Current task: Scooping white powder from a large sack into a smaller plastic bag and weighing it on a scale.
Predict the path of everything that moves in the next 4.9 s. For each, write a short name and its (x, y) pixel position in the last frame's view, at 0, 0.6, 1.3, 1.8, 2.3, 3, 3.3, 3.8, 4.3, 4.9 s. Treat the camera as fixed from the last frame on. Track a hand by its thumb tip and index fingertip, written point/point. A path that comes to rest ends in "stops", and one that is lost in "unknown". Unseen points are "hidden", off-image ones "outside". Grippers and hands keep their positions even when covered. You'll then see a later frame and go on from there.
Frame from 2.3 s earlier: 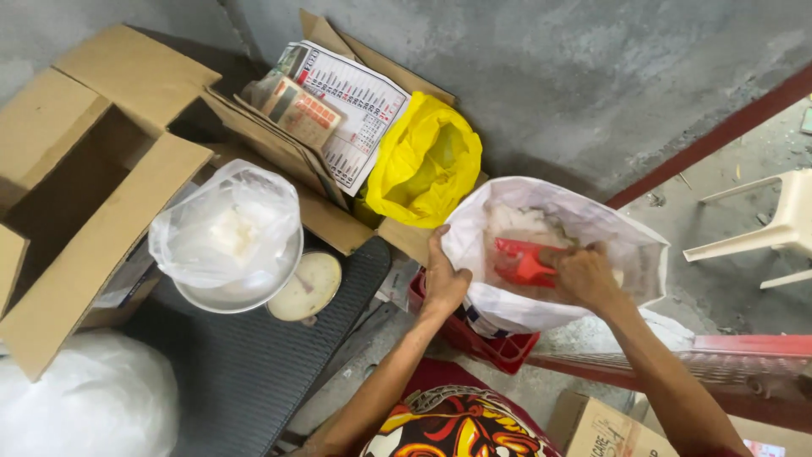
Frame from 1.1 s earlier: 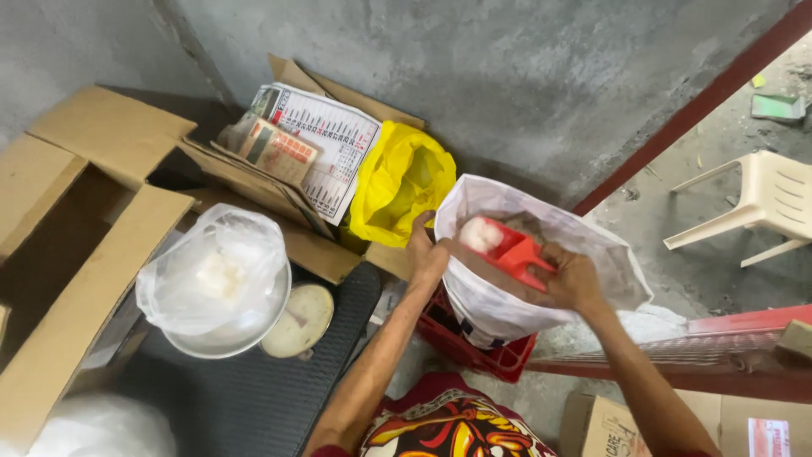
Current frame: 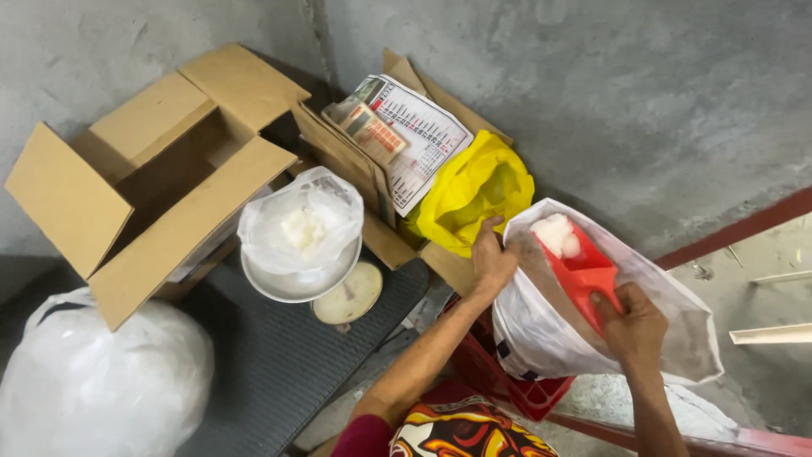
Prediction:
red plastic scoop: (584, 273) (554, 262) (369, 238) (287, 223) (272, 230) (314, 232) (313, 238) (302, 214) (291, 207) (297, 215)
large white sack of powder: (596, 302) (591, 313) (456, 336) stops
small clear plastic bag of powder: (301, 226) (301, 226) (301, 226) (286, 241) (283, 246) (295, 250) (300, 251) (322, 240) (325, 235) (299, 244)
left hand: (516, 238)/(499, 220) (501, 274)/(502, 240) (270, 240)/(204, 230) (254, 240)/(266, 238) (252, 245)/(265, 249) (262, 252)/(269, 247) (263, 247)/(274, 246) (292, 252)/(296, 239) (295, 248)/(307, 229) (266, 262)/(274, 239)
right hand: (593, 299)/(610, 309) (571, 292)/(589, 299) (397, 251)/(411, 245) (309, 224)/(305, 222) (296, 236)/(298, 235) (352, 224)/(328, 220) (356, 235)/(329, 226) (316, 203)/(300, 196) (310, 198)/(299, 183) (311, 202)/(294, 195)

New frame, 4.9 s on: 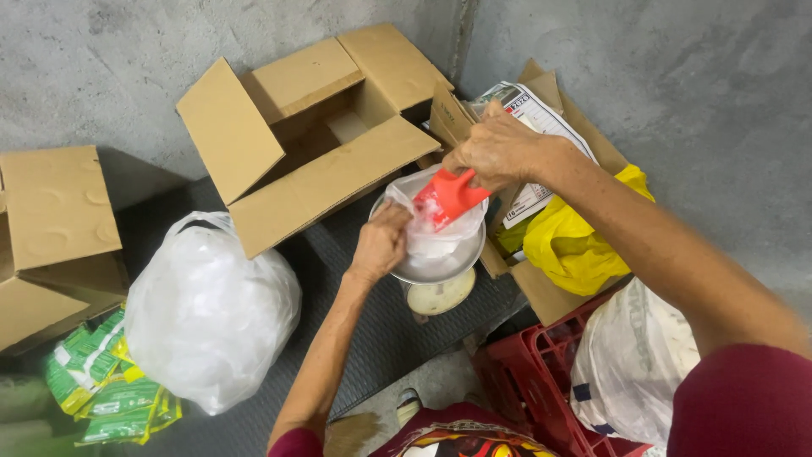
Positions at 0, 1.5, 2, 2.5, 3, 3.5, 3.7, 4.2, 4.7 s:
red plastic scoop: (450, 197) (476, 199) (510, 211) (730, 325) (712, 405) (673, 377) (634, 349) (679, 344) (648, 354)
large white sack of powder: (637, 358) (637, 358) (637, 358) (637, 358) (757, 391) (747, 379) (747, 382) (733, 386) (734, 390)
small clear plastic bag of powder: (434, 225) (439, 228) (440, 228) (453, 228) stops
left hand: (398, 232)/(412, 213) (409, 239)/(383, 195) (404, 217)/(378, 189) (644, 326)/(649, 302) (631, 352)/(639, 312) (620, 354)/(631, 318) (614, 353)/(623, 317) (630, 331)/(625, 298) (619, 326)/(627, 318)
right hand: (469, 189)/(452, 177) (503, 195)/(487, 198) (551, 229)/(545, 209) (767, 377)/(795, 391) (747, 415)/(739, 414) (674, 390)/(687, 379) (657, 377)/(654, 364) (694, 364)/(688, 364) (640, 382)/(661, 362)

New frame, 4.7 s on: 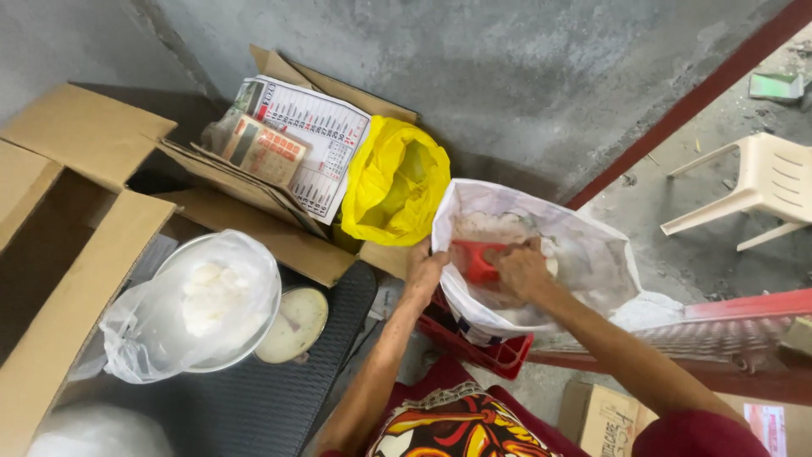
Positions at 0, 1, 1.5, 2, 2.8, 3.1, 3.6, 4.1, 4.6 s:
red plastic scoop: (480, 261) (507, 231) (509, 210) (399, 208) (186, 294) (138, 299) (157, 312) (170, 300) (217, 276)
large white sack of powder: (533, 260) (527, 249) (523, 250) (460, 294) stops
small clear plastic bag of powder: (194, 305) (194, 305) (194, 305) (194, 305) (190, 309) (181, 317) (180, 320) (189, 309) (194, 304)
left hand: (446, 255)/(450, 242) (435, 218)/(427, 200) (435, 222)/(422, 199) (358, 263)/(341, 228) (122, 309)/(141, 307) (114, 308)/(136, 312) (111, 312)/(130, 306) (132, 307)/(143, 301) (131, 307)/(120, 288)
right hand: (484, 290)/(491, 261) (525, 256)/(539, 256) (534, 239)/(548, 244) (440, 232)/(454, 233) (215, 284)/(192, 273) (175, 313)/(175, 306) (178, 308)/(186, 303) (201, 302)/(196, 302) (268, 266)/(241, 256)

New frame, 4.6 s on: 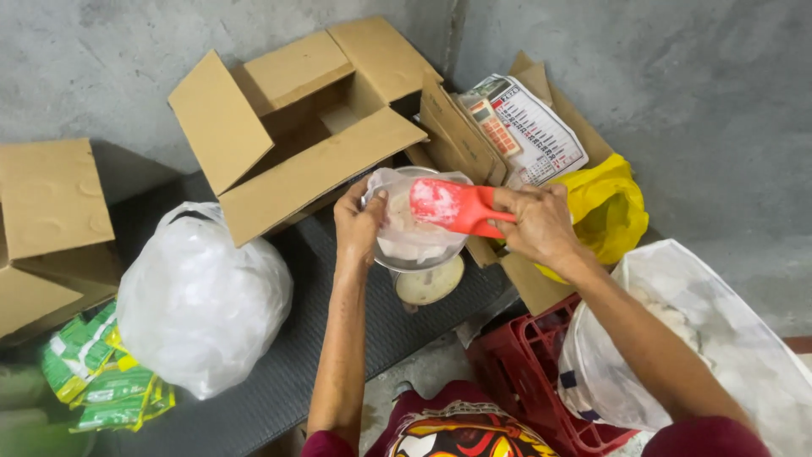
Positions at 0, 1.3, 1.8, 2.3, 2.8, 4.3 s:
red plastic scoop: (459, 208) (490, 197) (468, 225) (484, 220) (496, 210) (696, 392)
large white sack of powder: (672, 345) (672, 345) (672, 345) (672, 345) (672, 345) (721, 373)
left hand: (384, 193)/(380, 176) (361, 197)/(372, 195) (419, 196)/(421, 172) (411, 178)/(392, 153) (384, 197)/(371, 176) (606, 341)/(617, 302)
right hand: (499, 224)/(488, 204) (519, 212)/(529, 205) (500, 235)/(505, 217) (517, 238)/(527, 225) (528, 231)/(541, 224) (727, 407)/(721, 412)

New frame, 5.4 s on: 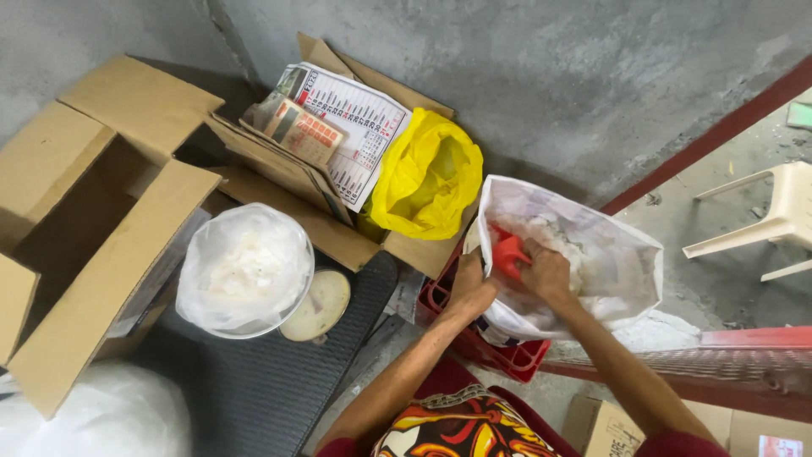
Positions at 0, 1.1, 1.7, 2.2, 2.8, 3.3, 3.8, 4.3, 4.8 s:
red plastic scoop: (506, 251) (548, 226) (425, 202) (308, 229) (245, 254) (189, 282) (159, 284) (196, 291) (228, 262)
large white sack of powder: (565, 260) (551, 258) (517, 275) stops
left hand: (491, 277)/(490, 241) (460, 217)/(451, 198) (318, 235)/(304, 207) (238, 276)/(217, 257) (188, 268)/(164, 256) (174, 260)/(176, 254) (174, 257)/(179, 250) (176, 255)/(178, 248) (171, 262)/(172, 254)
right hand: (517, 261)/(523, 249) (570, 261)/(585, 271) (463, 220)/(479, 218) (344, 236)/(356, 227) (273, 248)/(266, 228) (203, 281)/(211, 277) (185, 286)/(193, 280) (212, 279)/(217, 280) (241, 245)/(244, 249)

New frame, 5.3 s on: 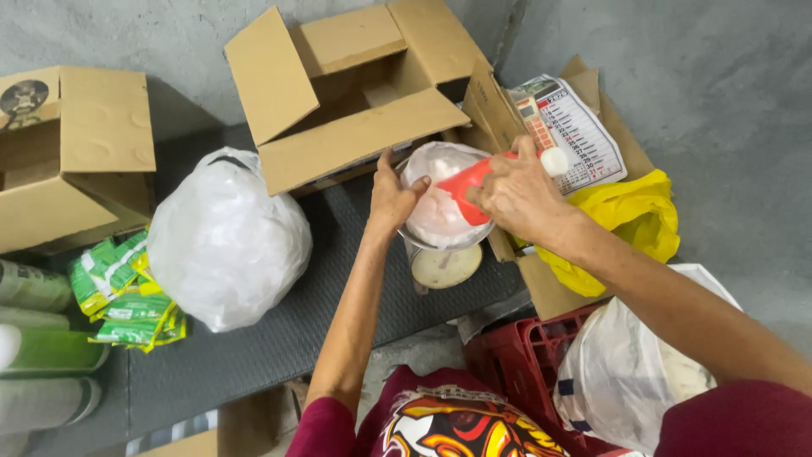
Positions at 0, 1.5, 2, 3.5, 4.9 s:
red plastic scoop: (472, 190) (773, 359) (697, 396) (673, 343) (507, 181)
large white sack of powder: (641, 366) (641, 366) (695, 392) (715, 388) (682, 362)
left hand: (427, 178)/(387, 148) (616, 284)/(606, 260) (619, 346)/(627, 303) (651, 294)/(651, 264) (425, 198)/(382, 174)
right hand: (488, 197)/(488, 195) outside (734, 414)/(720, 416) (681, 368)/(695, 367) (535, 194)/(530, 174)

